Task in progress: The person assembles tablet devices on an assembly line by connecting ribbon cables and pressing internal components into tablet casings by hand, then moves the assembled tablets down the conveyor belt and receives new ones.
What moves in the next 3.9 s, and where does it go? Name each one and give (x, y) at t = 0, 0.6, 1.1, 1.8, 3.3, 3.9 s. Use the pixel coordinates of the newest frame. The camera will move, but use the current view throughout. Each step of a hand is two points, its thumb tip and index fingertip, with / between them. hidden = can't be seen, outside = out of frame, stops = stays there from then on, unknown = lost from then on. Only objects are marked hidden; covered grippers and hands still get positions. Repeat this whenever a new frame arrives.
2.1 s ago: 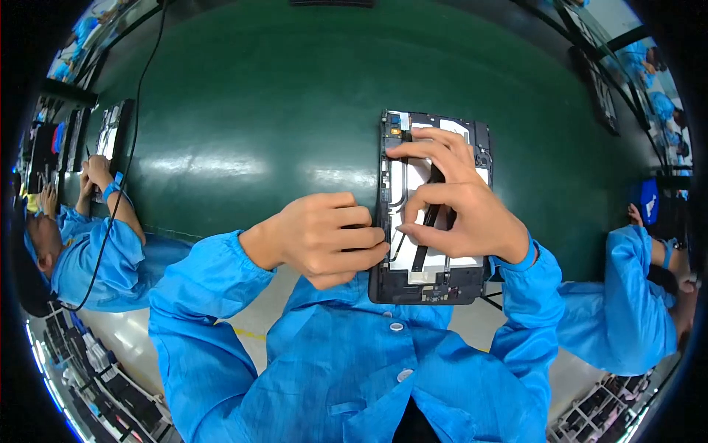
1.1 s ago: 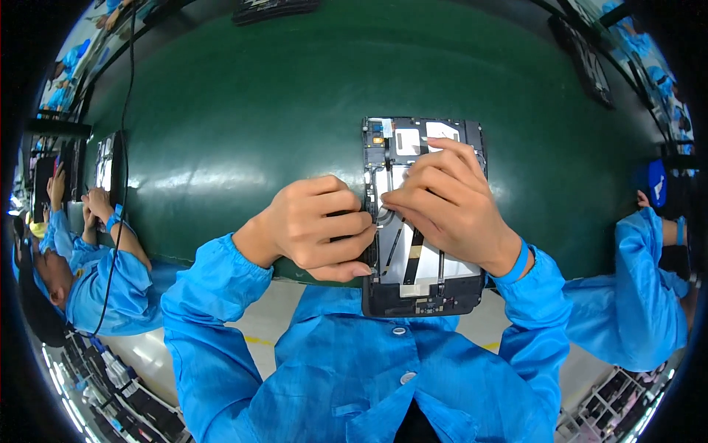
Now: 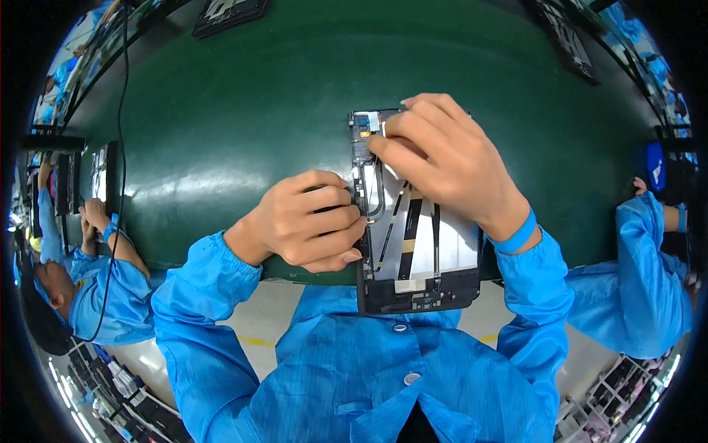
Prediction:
open black tablet assembly: (417, 213) (428, 216) (434, 217) (435, 223) stops
left hand: (356, 247)/(360, 221) (358, 245)/(357, 206) (357, 235)/(357, 204) (354, 211)/(357, 177) (346, 207)/(355, 180) (349, 197)/(355, 160)
right hand: (394, 161)/(388, 147) (396, 152)/(382, 135) (394, 146)/(379, 133) (374, 133)/(367, 125) (380, 132)/(378, 126) (378, 131)/(378, 127)

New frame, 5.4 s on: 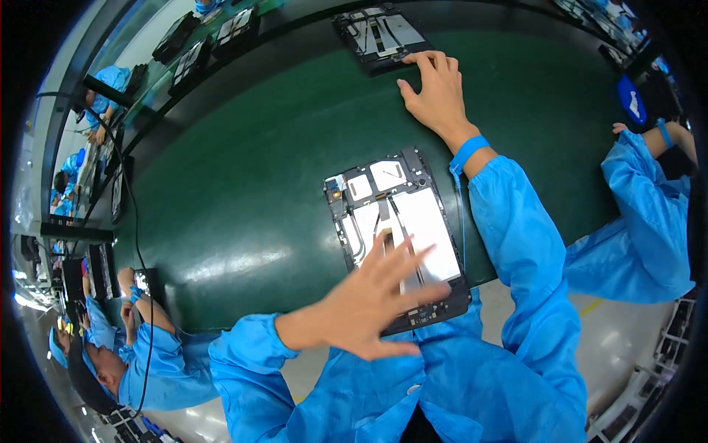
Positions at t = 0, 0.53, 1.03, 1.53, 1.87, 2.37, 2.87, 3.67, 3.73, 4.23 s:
open black tablet assembly: (395, 238) (306, 152) (220, 98) (213, 95) stops
open black tablet assembly: (382, 37) (368, 35) (353, 38) (342, 42) (331, 39) (340, 35) (340, 36) (331, 65) (329, 74) (342, 124)
left hand: (405, 335)/(434, 271) (328, 224)/(332, 160) (220, 135)/(208, 123) (230, 147)/(240, 158) (177, 382)/(174, 327) unknown
right hand: (406, 81)/(409, 61) (406, 58)/(423, 38) (396, 63)/(405, 38) (362, 67)/(382, 38) (348, 62)/(367, 32) (364, 51)/(378, 33) (385, 53)/(381, 27) (371, 97)/(369, 80) (371, 107)/(369, 90) (399, 182)/(373, 158)

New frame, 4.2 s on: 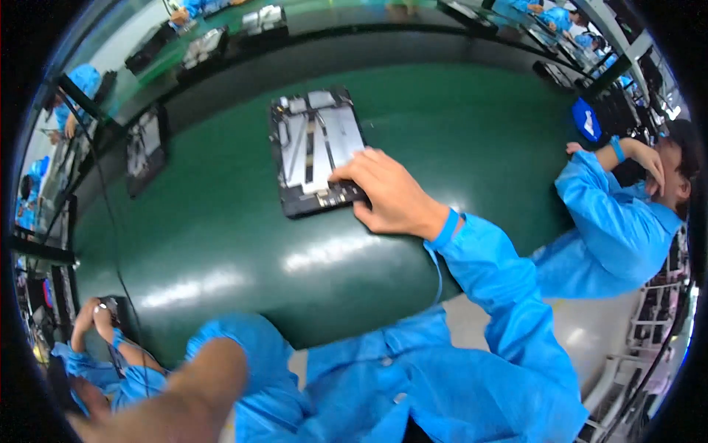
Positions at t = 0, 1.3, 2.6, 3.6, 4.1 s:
open black tablet assembly: (319, 152) (357, 237) (363, 248) (358, 253) (358, 255)
right hand: (364, 202)/(342, 181) (368, 193)/(364, 177) (379, 198)/(387, 182) (381, 229)/(379, 214) (380, 234)/(388, 224)

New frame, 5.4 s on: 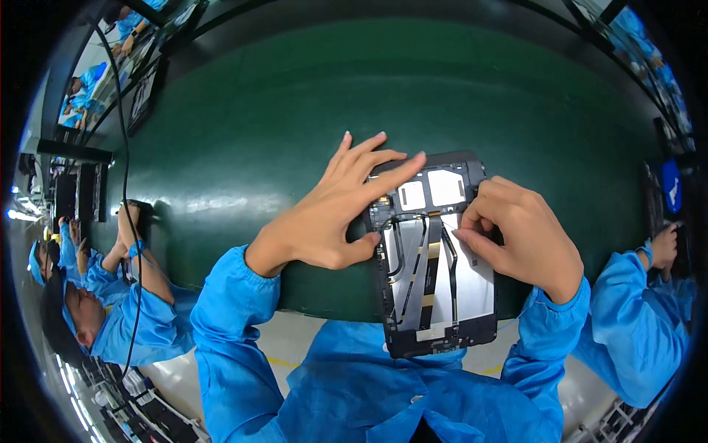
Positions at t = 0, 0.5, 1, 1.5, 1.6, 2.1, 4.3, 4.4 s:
left hand: (364, 244)/(418, 159) (365, 238)/(426, 171) (371, 237)/(420, 159) (377, 222)/(399, 136) (378, 221)/(397, 133) (377, 218)/(398, 133) (373, 224)/(397, 146) (367, 227)/(392, 160)
right hand: (468, 236)/(478, 231) (467, 227)/(472, 218) (464, 235)/(474, 230) (453, 216)/(452, 202) (448, 217)/(444, 202) (440, 216)/(434, 213) (460, 219)/(443, 220) (462, 219)/(444, 220)

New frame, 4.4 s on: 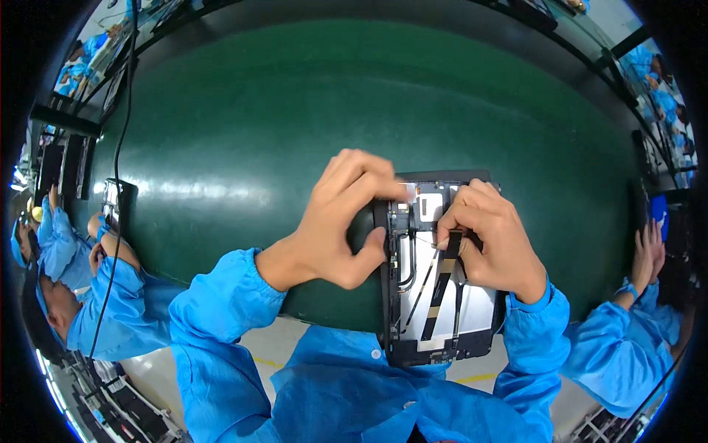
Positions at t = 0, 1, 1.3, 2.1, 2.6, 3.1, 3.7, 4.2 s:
left hand: (376, 237)/(411, 174) (374, 264)/(397, 242) (375, 257)/(391, 240) (382, 256)/(405, 241) (429, 280)/(444, 249) (425, 265)/(400, 245) (443, 266)/(439, 251) (454, 242)/(470, 231)
right hand: (467, 237)/(451, 237) (461, 250)/(448, 245) (457, 250)/(447, 246) (482, 236)/(471, 202) (496, 231)/(474, 180) (488, 226)/(463, 160) (494, 230)/(459, 175) (495, 227)/(466, 174)

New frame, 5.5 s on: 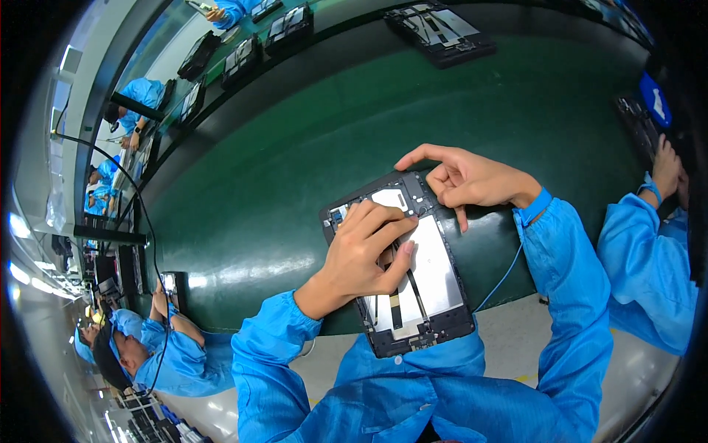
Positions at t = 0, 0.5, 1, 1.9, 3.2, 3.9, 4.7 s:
left hand: (404, 246)/(413, 222) (409, 255)/(412, 225) (411, 257)/(416, 222) (403, 251)/(418, 222) (405, 253)/(421, 222) (383, 243)/(388, 236) (361, 316)/(364, 301)
right hand: (442, 206)/(403, 169) (443, 210)/(402, 173) (422, 197)/(395, 165) (393, 198)/(392, 189) (429, 220)/(379, 164) (428, 207)/(376, 166) (416, 203)/(382, 165)

